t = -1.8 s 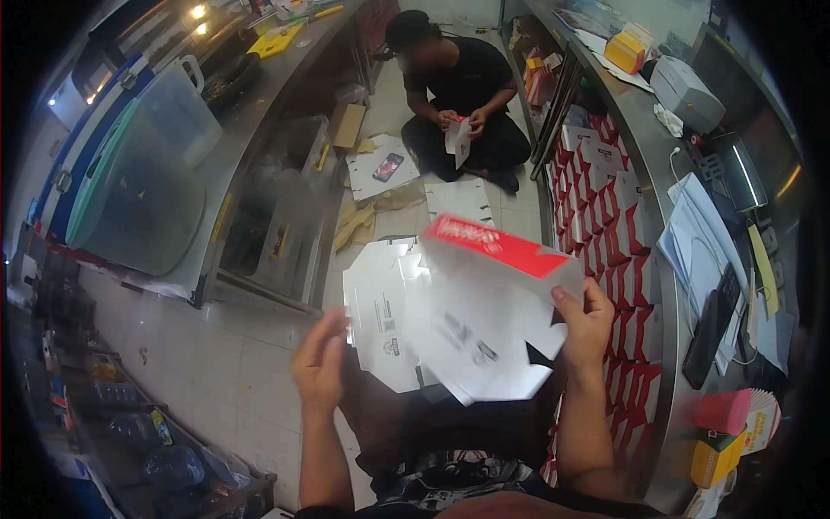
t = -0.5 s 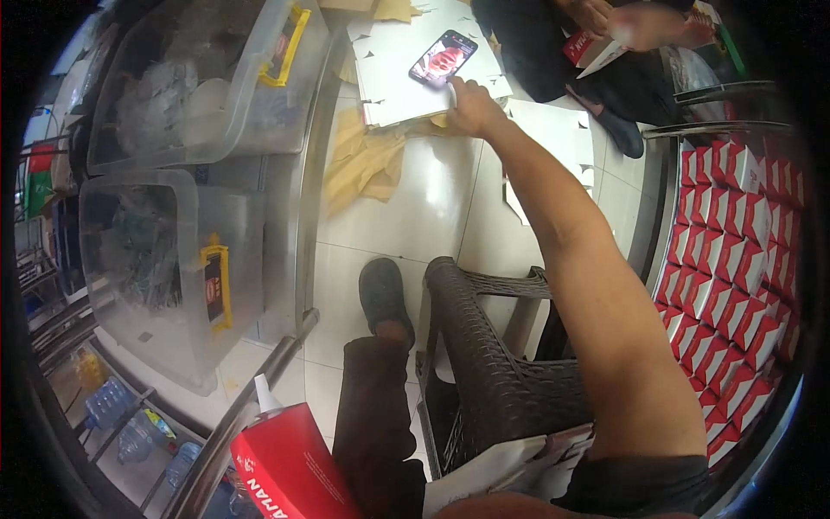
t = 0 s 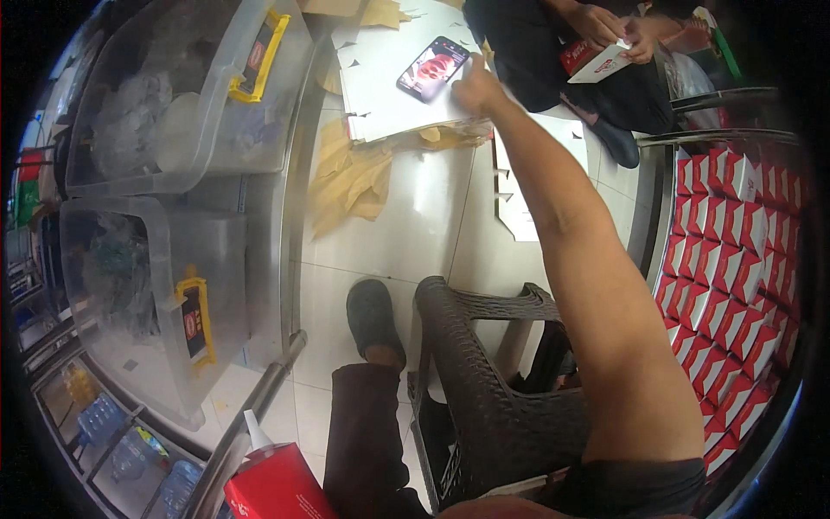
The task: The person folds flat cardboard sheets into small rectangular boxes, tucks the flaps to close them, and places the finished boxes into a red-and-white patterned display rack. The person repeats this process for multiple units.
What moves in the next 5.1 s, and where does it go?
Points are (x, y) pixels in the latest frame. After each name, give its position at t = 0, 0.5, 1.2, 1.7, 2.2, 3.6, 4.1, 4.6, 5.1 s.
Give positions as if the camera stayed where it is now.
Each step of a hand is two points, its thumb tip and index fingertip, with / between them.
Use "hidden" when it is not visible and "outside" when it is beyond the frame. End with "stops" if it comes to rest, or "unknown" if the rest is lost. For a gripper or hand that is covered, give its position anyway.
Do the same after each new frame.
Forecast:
red and white cardboard box: (275, 488) (269, 482) (259, 483) (273, 489) outside outside outside outside outside
left hand: (343, 489)/(323, 473) (342, 476)/(324, 462) (344, 476)/(327, 461) (347, 493)/(331, 477) outside outside outside outside outside
right hand: (453, 84)/(475, 59) (456, 86)/(460, 49) (420, 110)/(406, 87) (614, 193)/(615, 187) unknown

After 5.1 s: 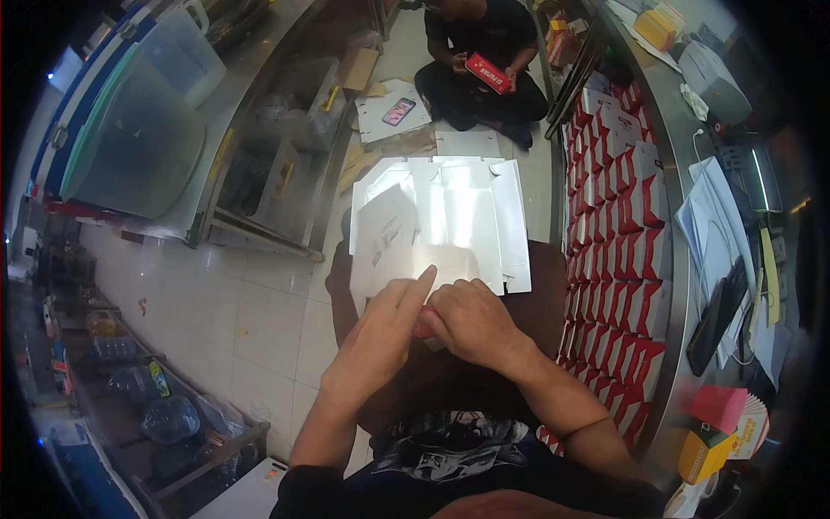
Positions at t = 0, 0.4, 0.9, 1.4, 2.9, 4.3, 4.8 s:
red and white cardboard box: (418, 266) (426, 262) (433, 234) (460, 281) (442, 271) (460, 267) (457, 264)
left hand: (417, 320)/(427, 273) (403, 295)/(384, 271) (406, 287)/(386, 260) (416, 312)/(419, 280) (398, 288)/(404, 274) (396, 277)/(381, 246) (389, 271)/(384, 246)
right hand: (424, 317)/(439, 312) (421, 317)/(433, 301) (424, 296)/(424, 266) (516, 256)/(534, 218) (512, 262)/(503, 238) (492, 263)/(489, 245) (482, 270)/(485, 246)

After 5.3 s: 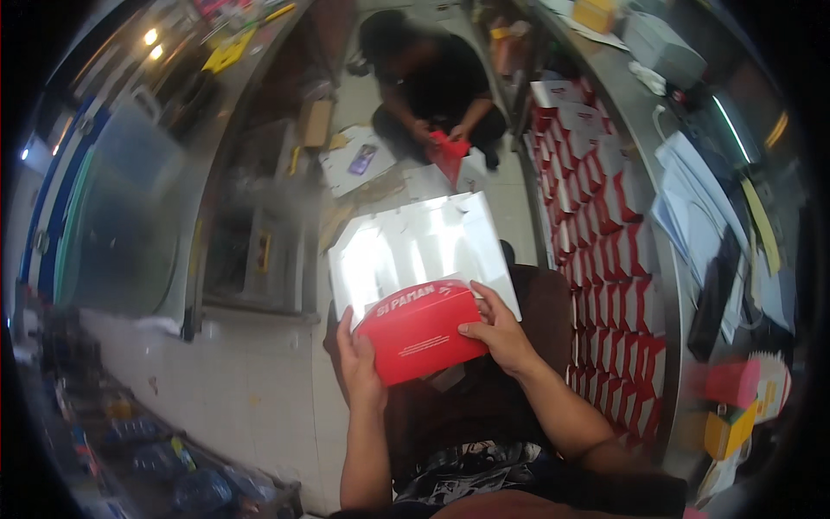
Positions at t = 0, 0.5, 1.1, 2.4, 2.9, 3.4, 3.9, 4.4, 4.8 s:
red and white cardboard box: (421, 331) (443, 345) (445, 253) (577, 117) stops
red and white cardboard box: (418, 247) (418, 247) (418, 247) (418, 247) (425, 245) (414, 264) (453, 278) (387, 268) (366, 301)
left hand: (363, 333)/(355, 310) (380, 350)/(388, 330) (420, 321)/(406, 289) (586, 166)/(574, 156) (427, 242)/(412, 209) (419, 221)/(409, 207) (427, 281)/(429, 271) (313, 340)/(331, 303) (343, 316)/(353, 303)
right hand: (460, 327)/(468, 286) (465, 360)/(462, 304) (440, 339)/(455, 298) (530, 273)/(562, 260) (525, 265)/(553, 252) (520, 264)/(549, 249) (523, 276)/(496, 235) (415, 344)/(385, 335) (426, 369)/(400, 309)

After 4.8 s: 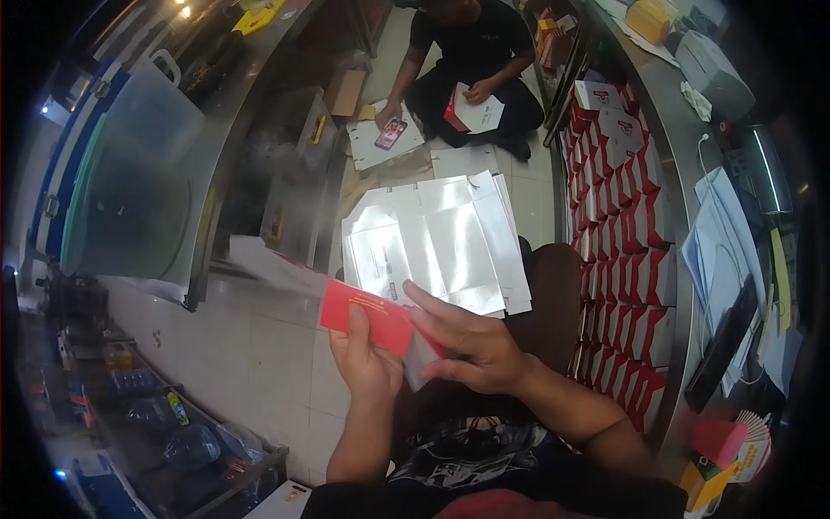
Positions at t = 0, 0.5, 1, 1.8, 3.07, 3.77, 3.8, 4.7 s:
red and white cardboard box: (370, 311) (398, 297) (387, 288) (433, 275) (434, 254) (461, 309) (460, 302) (345, 278)
left hand: (347, 307)/(360, 294) (377, 309)/(390, 285) (370, 298)/(384, 275) (453, 372)/(454, 326) (423, 307)/(434, 256) (323, 308)/(317, 282) (324, 310)/(320, 284) (326, 321)/(325, 283)
right hand: (424, 375)/(407, 313) (423, 325)/(421, 295) (429, 335)/(433, 317) (479, 313)/(484, 277) (546, 274)/(531, 256) (534, 261)/(530, 250) (534, 255)/(532, 244) (397, 364)/(368, 303)

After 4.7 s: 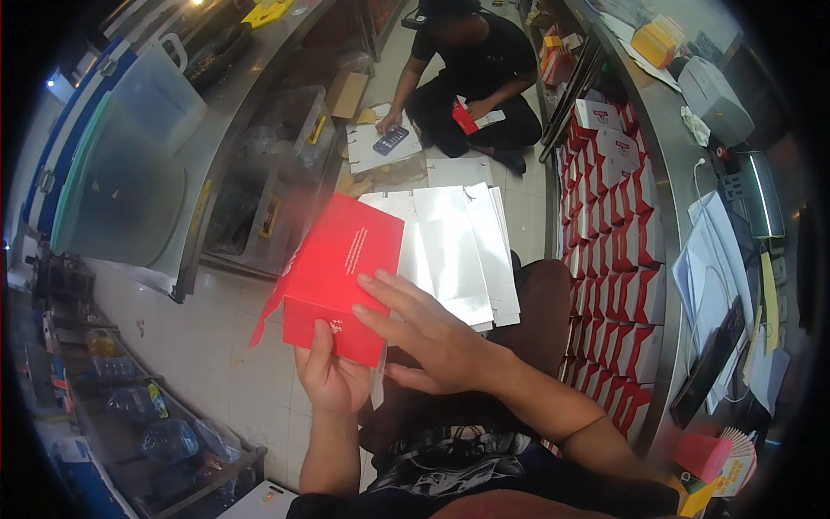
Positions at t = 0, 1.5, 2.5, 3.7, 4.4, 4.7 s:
red and white cardboard box: (340, 279) (376, 291) (408, 279) (463, 327) (454, 359) (449, 354)
left hand: (316, 321)/(318, 283) (397, 318)/(394, 295) (396, 317)/(374, 292) (409, 337)/(416, 310) (414, 338)/(417, 323) (397, 321)/(411, 315)
right hand: (386, 369)/(362, 306) (417, 329)/(413, 300) (416, 335)/(421, 318) (521, 262)/(526, 235) (477, 319)/(464, 311) (472, 315)/(463, 317)

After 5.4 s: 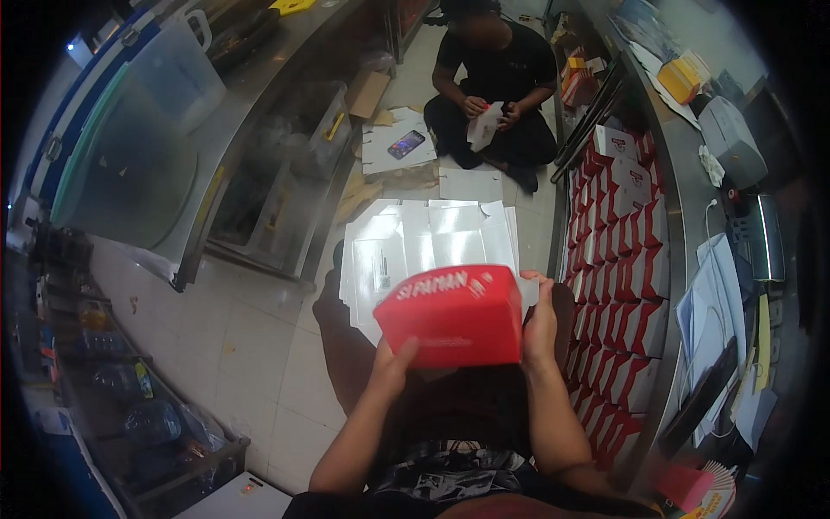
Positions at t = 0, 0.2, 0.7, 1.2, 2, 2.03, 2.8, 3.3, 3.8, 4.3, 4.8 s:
red and white cardboard box: (451, 318) (437, 319) (431, 320) (432, 312) (463, 316) (463, 317) (457, 320) (462, 320) (445, 331) (451, 341) (458, 328)
left hand: (415, 341)/(410, 315) (391, 323)/(404, 315) (389, 330)/(393, 313) (393, 330)/(370, 305) (397, 322)/(387, 286) (397, 321)/(388, 287) (389, 314)/(392, 290) (396, 324)/(402, 296) (397, 322)/(405, 311) (410, 338)/(412, 322) (400, 333)/(394, 301)
right hand: (534, 285)/(519, 275) (499, 308)/(497, 279) (493, 307)/(495, 276) (494, 308)/(505, 270) unknown

